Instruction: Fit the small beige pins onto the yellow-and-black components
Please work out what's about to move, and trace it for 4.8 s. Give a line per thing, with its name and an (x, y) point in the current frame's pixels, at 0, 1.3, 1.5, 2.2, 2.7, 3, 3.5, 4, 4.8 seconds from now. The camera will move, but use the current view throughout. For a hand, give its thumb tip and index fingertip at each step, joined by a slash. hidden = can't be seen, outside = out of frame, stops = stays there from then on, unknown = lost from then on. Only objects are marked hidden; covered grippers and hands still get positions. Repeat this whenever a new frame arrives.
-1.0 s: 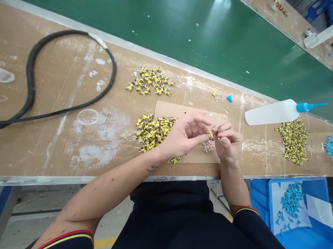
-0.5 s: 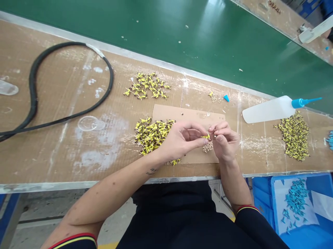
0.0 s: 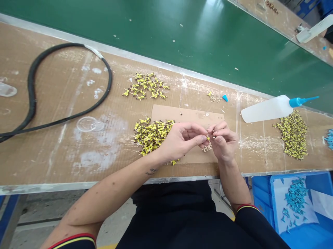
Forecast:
yellow-and-black component: (208, 138) (208, 137) (208, 138) (208, 138) (207, 143) (205, 146) (203, 152) (203, 153) (206, 148)
left hand: (212, 139)/(207, 137) (211, 139)/(206, 137) (213, 140)/(207, 137) (211, 139)/(205, 134) (210, 142)/(202, 131) (208, 145)/(202, 131) (204, 151)/(202, 136) (202, 153)/(205, 141) (206, 148)/(203, 137)
right hand: (214, 138)/(214, 137) (209, 137)/(209, 137) (209, 138)/(208, 137) (212, 141)/(211, 143) (207, 146)/(208, 149) (205, 148)/(206, 151) (203, 153)/(206, 157) (204, 155)/(208, 159) (205, 150)/(209, 154)

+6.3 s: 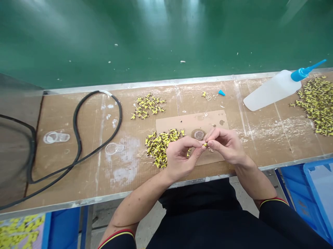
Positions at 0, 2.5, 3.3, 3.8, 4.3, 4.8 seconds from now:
yellow-and-black component: hidden hidden hidden (175, 125) (185, 131) (201, 139)
small beige pin: hidden hidden hidden (211, 128) (209, 134) hidden
left hand: (205, 148)/(203, 149) (174, 134)/(174, 127) (178, 135)/(178, 134) (172, 124)/(172, 128) (184, 134)/(190, 136) (202, 143)/(203, 145)

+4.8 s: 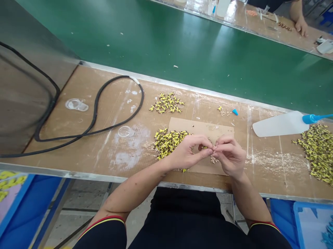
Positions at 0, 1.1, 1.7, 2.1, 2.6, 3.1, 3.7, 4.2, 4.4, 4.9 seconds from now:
yellow-and-black component: (213, 148) hidden (197, 126) (198, 127) (199, 127) (199, 128) (210, 146) (212, 148) stops
small beige pin: hidden (220, 145) (212, 144) (212, 145) (212, 145) (216, 144) (220, 148) (222, 150) (219, 148) (216, 149)
left hand: (215, 151)/(213, 154) (203, 139)/(210, 136) (199, 130)/(199, 121) (199, 131)/(201, 126) (199, 131)/(201, 126) (200, 132)/(202, 125) (213, 150)/(213, 146) (214, 152)/(206, 150) (211, 151)/(204, 151) (210, 149)/(215, 149)
right hand: (212, 153)/(211, 151) (219, 146)/(218, 148) (215, 144)/(215, 146) (215, 144)/(214, 147) (215, 144)/(214, 147) (219, 144)/(217, 147) (221, 148)/(220, 151) (222, 151)/(223, 155) (220, 153)/(222, 155) (217, 150)/(217, 153)

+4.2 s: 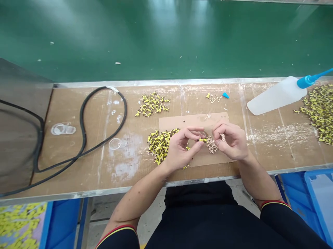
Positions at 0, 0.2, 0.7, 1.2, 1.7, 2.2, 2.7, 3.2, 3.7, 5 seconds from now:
yellow-and-black component: (203, 140) (203, 140) (205, 140) (204, 140) (204, 140) (203, 140) (177, 120) (137, 113) stops
left hand: (205, 144)/(198, 143) (203, 143)/(196, 145) (202, 142)/(206, 140) (201, 142)/(204, 139) (203, 146)/(209, 146) (200, 145)/(201, 155) (174, 127)/(180, 125) (142, 112)/(147, 106) (184, 140)/(184, 141) (185, 137)/(186, 141)
right hand: (215, 141)/(216, 144) (212, 143)/(214, 146) (209, 141)/(209, 144) (208, 141)/(207, 143) (208, 141)/(207, 144) (208, 141)/(207, 144) (214, 136)/(213, 132) (231, 122)/(230, 124) (217, 138)/(218, 143) (224, 133)/(226, 136)

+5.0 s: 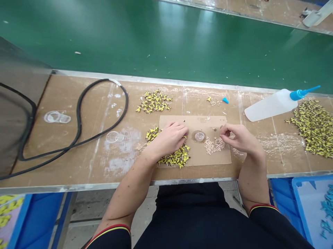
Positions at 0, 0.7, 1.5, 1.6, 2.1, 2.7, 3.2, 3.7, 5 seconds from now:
yellow-and-black component: hidden hidden hidden hidden (184, 135) hidden hidden hidden (180, 125)
small beige pin: hidden (215, 130) (213, 135) (213, 136) (211, 140) (204, 140) (205, 143) (201, 142) (205, 136)
left hand: (184, 137)/(184, 140) (183, 131)/(186, 133) (206, 146)/(204, 149) (204, 146)/(205, 149) (189, 125)/(192, 126) (193, 133)/(192, 133) (202, 143)/(205, 146) (199, 143)/(199, 148) (184, 134)/(185, 124)
right hand: (222, 135)/(223, 138) (217, 130)/(215, 131) (206, 145)/(202, 147) (204, 147)/(202, 148) (211, 142)/(211, 143) (207, 141)/(205, 141) (204, 145)/(206, 143) (203, 143)/(199, 146) (207, 136)/(206, 138)

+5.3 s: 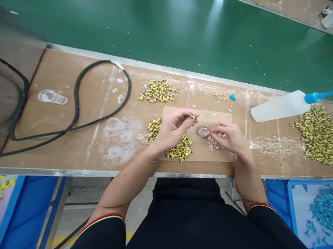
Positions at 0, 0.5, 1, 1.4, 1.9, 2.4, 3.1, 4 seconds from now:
yellow-and-black component: (193, 117) (194, 117) (196, 118) (208, 133) (212, 137) (212, 138) (211, 141) (191, 118)
small beige pin: (209, 133) (209, 132) (210, 132) (218, 135) (214, 136) hidden hidden hidden
left hand: (197, 120)/(198, 118) (198, 119)/(197, 120) (199, 121)/(196, 118) (210, 134)/(209, 134) (211, 138)/(210, 138) (210, 138)/(211, 140) (209, 141)/(211, 145) (188, 119)/(188, 118)
right hand: (211, 132)/(209, 135) (211, 132)/(209, 135) (213, 132)/(211, 134) (218, 135)/(217, 137) (215, 139)/(216, 141) (214, 139)/(214, 142) (212, 143)/(217, 146) (226, 140)/(226, 140)

